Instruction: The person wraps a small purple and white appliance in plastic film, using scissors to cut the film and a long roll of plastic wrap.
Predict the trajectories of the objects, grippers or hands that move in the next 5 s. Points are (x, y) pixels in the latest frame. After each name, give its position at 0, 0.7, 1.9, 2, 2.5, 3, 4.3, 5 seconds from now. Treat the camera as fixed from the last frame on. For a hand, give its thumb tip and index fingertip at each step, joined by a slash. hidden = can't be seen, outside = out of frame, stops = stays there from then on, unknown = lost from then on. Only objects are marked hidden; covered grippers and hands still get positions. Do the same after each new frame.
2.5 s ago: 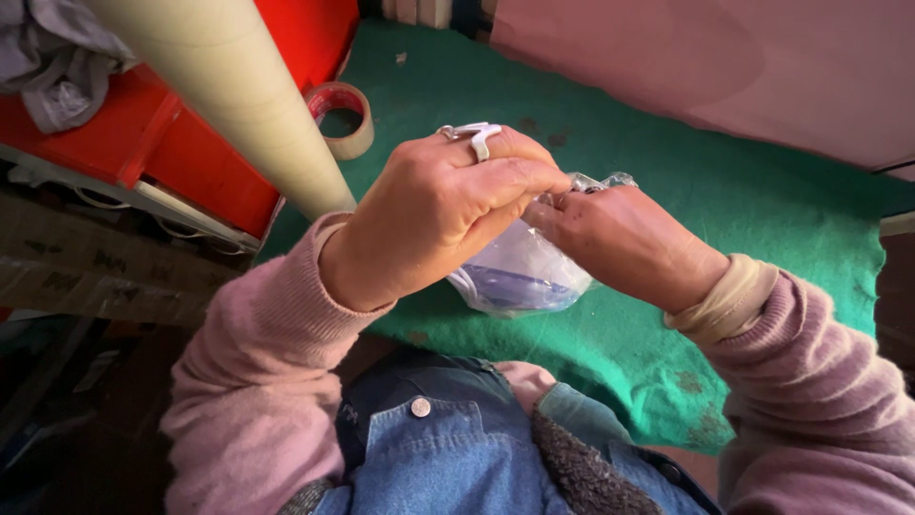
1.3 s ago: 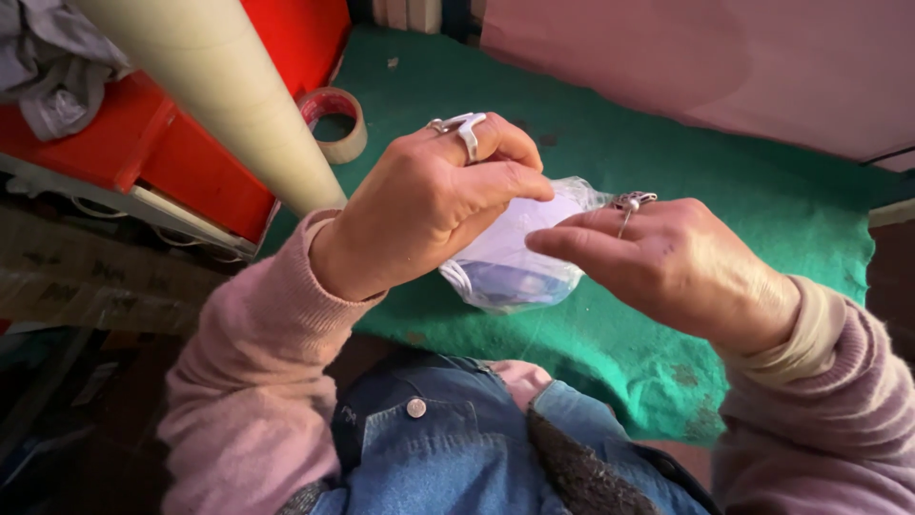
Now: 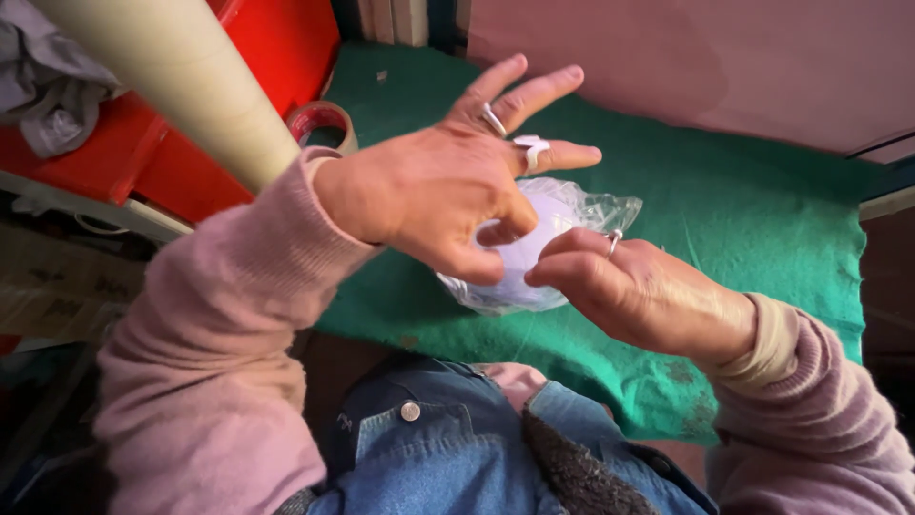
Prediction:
purple and white round appliance: (515, 255) (517, 249) (512, 251) (512, 251) (503, 257) (512, 261) (510, 266) (498, 270)
clear plastic bag: (550, 236) (539, 245) (537, 252) (538, 252) (535, 249) (554, 256) (555, 264) (544, 267)
left hand: (492, 276)/(472, 250) (468, 254)/(442, 235) (430, 274)/(440, 266) (429, 266)/(432, 263) (418, 254)/(414, 244) (443, 290)/(431, 277) (424, 281)/(411, 273) (407, 284)/(402, 285)
right hand: (572, 310)/(531, 280) (594, 307)/(596, 294) (634, 295)/(647, 291) (640, 293)/(644, 287) (686, 275)/(674, 276) (696, 278)/(690, 265) (674, 370)/(663, 271) (690, 301)/(673, 263)

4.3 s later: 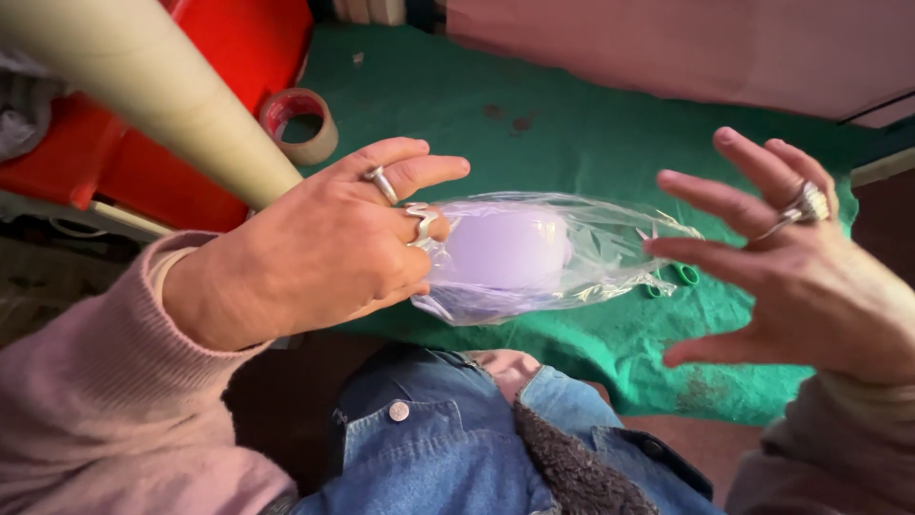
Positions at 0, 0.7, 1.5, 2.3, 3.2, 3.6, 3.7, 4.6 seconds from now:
purple and white round appliance: (497, 260) (486, 266) (474, 263) (484, 275) (481, 271) (480, 261) stops
clear plastic bag: (543, 257) (532, 261) (512, 239) (508, 275) (512, 278) (509, 268) (509, 268) (518, 256)
left hand: (409, 280)/(396, 272) (392, 283)/(387, 284) (403, 299)/(405, 295) (401, 291)/(394, 293) (394, 293)/(398, 277) (411, 284)/(406, 274) (407, 274)/(404, 261) (372, 266)/(369, 268)
right hand: (668, 360)/(656, 259) (684, 290)/(665, 251) (514, 287)/(434, 288) (560, 258)/(519, 235) (526, 286)/(500, 239) (563, 282)/(469, 203) (592, 290)/(514, 206) (676, 300)/(642, 284)

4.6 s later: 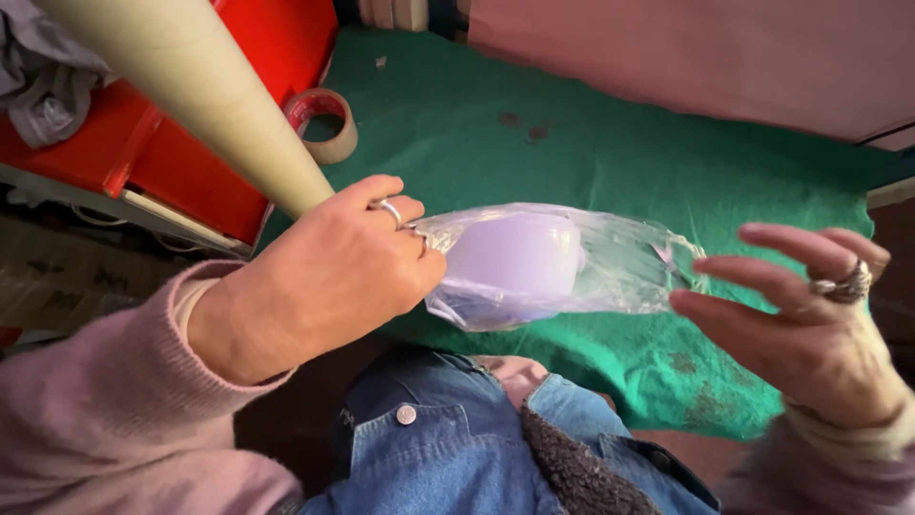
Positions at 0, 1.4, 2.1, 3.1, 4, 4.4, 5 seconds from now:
purple and white round appliance: (509, 265) (498, 270) (496, 268) (492, 265) (491, 276) stops
clear plastic bag: (550, 265) (531, 255) (526, 250) (521, 248) (512, 257) (509, 274) (506, 272)
left hand: (404, 269)/(401, 271) (394, 279)/(393, 269) (469, 240)/(456, 89) (389, 358)/(390, 163) (446, 256)/(453, 248) (445, 260)/(454, 252) (431, 253)/(451, 234)
right hand: (702, 313)/(671, 296) (607, 246)/(577, 239) (603, 259)/(578, 249) (595, 270)/(575, 255) (597, 269)/(582, 264) (619, 287)/(624, 270) (618, 286)/(625, 276)

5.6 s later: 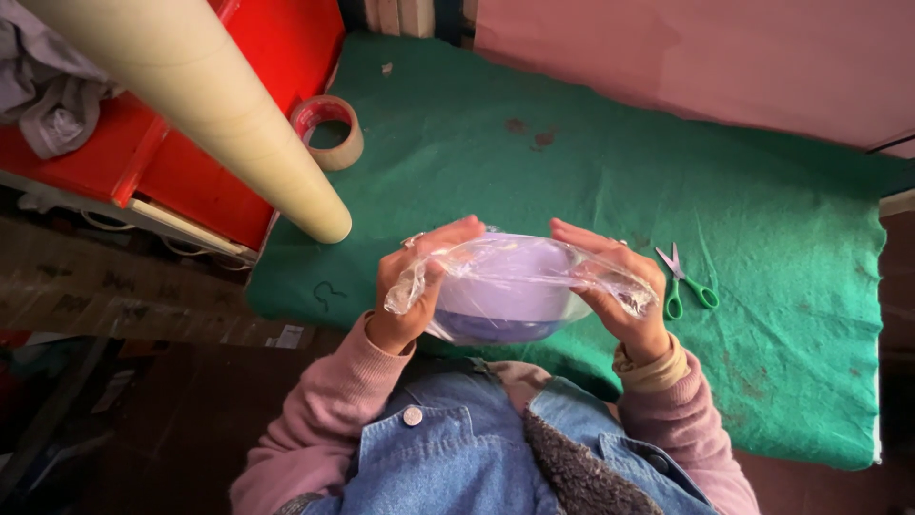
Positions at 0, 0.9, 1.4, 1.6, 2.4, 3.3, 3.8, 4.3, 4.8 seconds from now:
purple and white round appliance: (502, 288) (502, 285) (503, 291) (500, 291) (501, 292) (502, 311) (511, 307) (517, 288) (520, 284)
clear plastic bag: (515, 279) (515, 264) (518, 258) (514, 258) (507, 264) (503, 294) (508, 294) (508, 277) (510, 273)
left hand: (443, 260)/(466, 238) (445, 232)/(454, 224) (452, 224)/(459, 229) (454, 224)/(456, 226) (461, 214)/(455, 212) (455, 275)/(438, 240) (449, 253)/(431, 237) (537, 345)/(547, 295) (527, 347)/(539, 296)
right hand: (567, 285)/(573, 267) (573, 253)/(577, 251) (573, 253)/(564, 247) (571, 254)/(564, 249) (580, 241)/(572, 245) (569, 296)/(587, 294) (584, 300)/(603, 277) (584, 305)/(602, 286) (622, 301)/(615, 292)

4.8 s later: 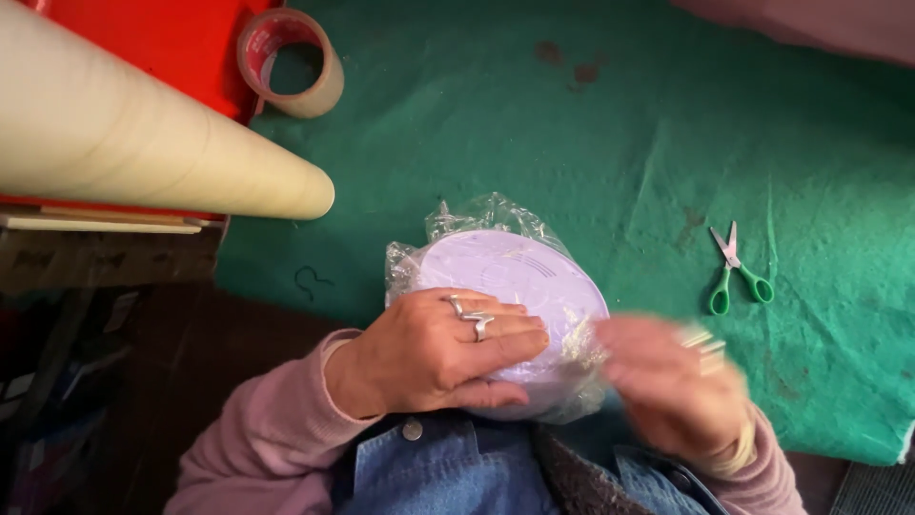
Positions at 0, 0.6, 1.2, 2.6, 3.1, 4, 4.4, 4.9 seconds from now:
purple and white round appliance: (515, 318) (505, 317) (492, 333) (504, 343) (505, 340) (493, 340) (482, 337) (485, 349)
clear plastic bag: (503, 298) (493, 294) (481, 317) (499, 326) (499, 329) (490, 329) (481, 329) (492, 338)
left hand: (519, 402)/(538, 337) (523, 413)/(515, 270) (415, 435)/(341, 283) (471, 393)/(500, 318) (458, 343)/(485, 291) (436, 307)/(470, 276) (434, 289)/(467, 252) (520, 353)/(528, 299)
right hand: (641, 336)/(635, 340) (568, 433)/(566, 326) (561, 435)/(528, 342) (553, 488)/(525, 333) (649, 490)/(603, 286) (597, 402)/(628, 278) (575, 338)/(571, 333) (568, 352)/(558, 347)

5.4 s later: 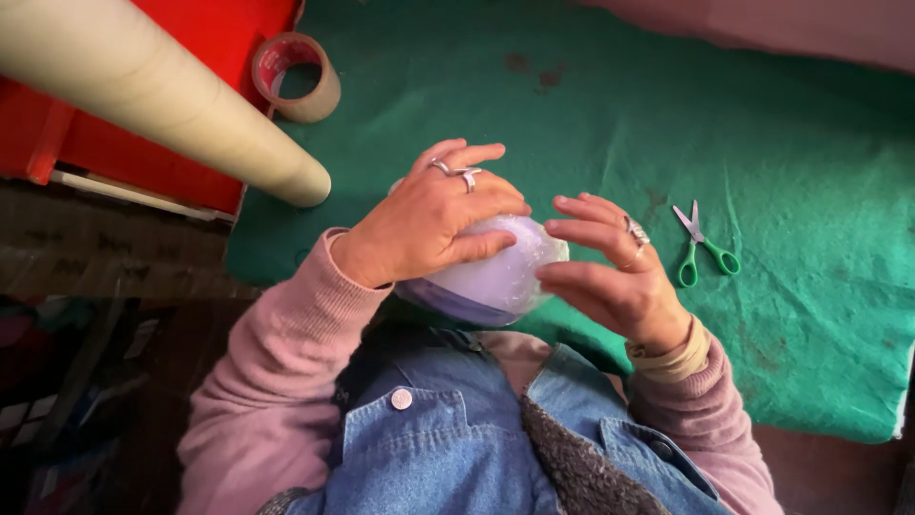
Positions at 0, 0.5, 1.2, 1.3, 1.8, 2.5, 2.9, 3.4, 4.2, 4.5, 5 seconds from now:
purple and white round appliance: (475, 263) (480, 258) (483, 261) (482, 261) (479, 250) (483, 252) (479, 255) (460, 230) (503, 195) (512, 178) (519, 187)
clear plastic bag: (479, 263) (483, 258) (483, 264) (482, 263) (482, 250) (486, 252) (482, 255) (458, 236) (500, 202) (510, 183) (516, 190)
left hand: (508, 246)/(519, 213) (505, 225)/(511, 200) (515, 226)/(517, 210) (516, 224)/(515, 213) (508, 199)/(512, 195) (509, 213)/(513, 207) (504, 208)/(510, 203) (451, 152)/(469, 116) (447, 109)/(478, 142) (435, 110)/(463, 127) (428, 137)/(443, 110)
right hand: (550, 281)/(550, 271) (559, 234)/(569, 208) (470, 232)/(548, 104) (483, 230)/(547, 92) (567, 212)/(600, 101) (548, 182)/(488, 107) (596, 165)/(581, 79) (487, 272)/(499, 160) (566, 188)/(541, 112) (604, 165)/(589, 123) (626, 163)/(573, 165)

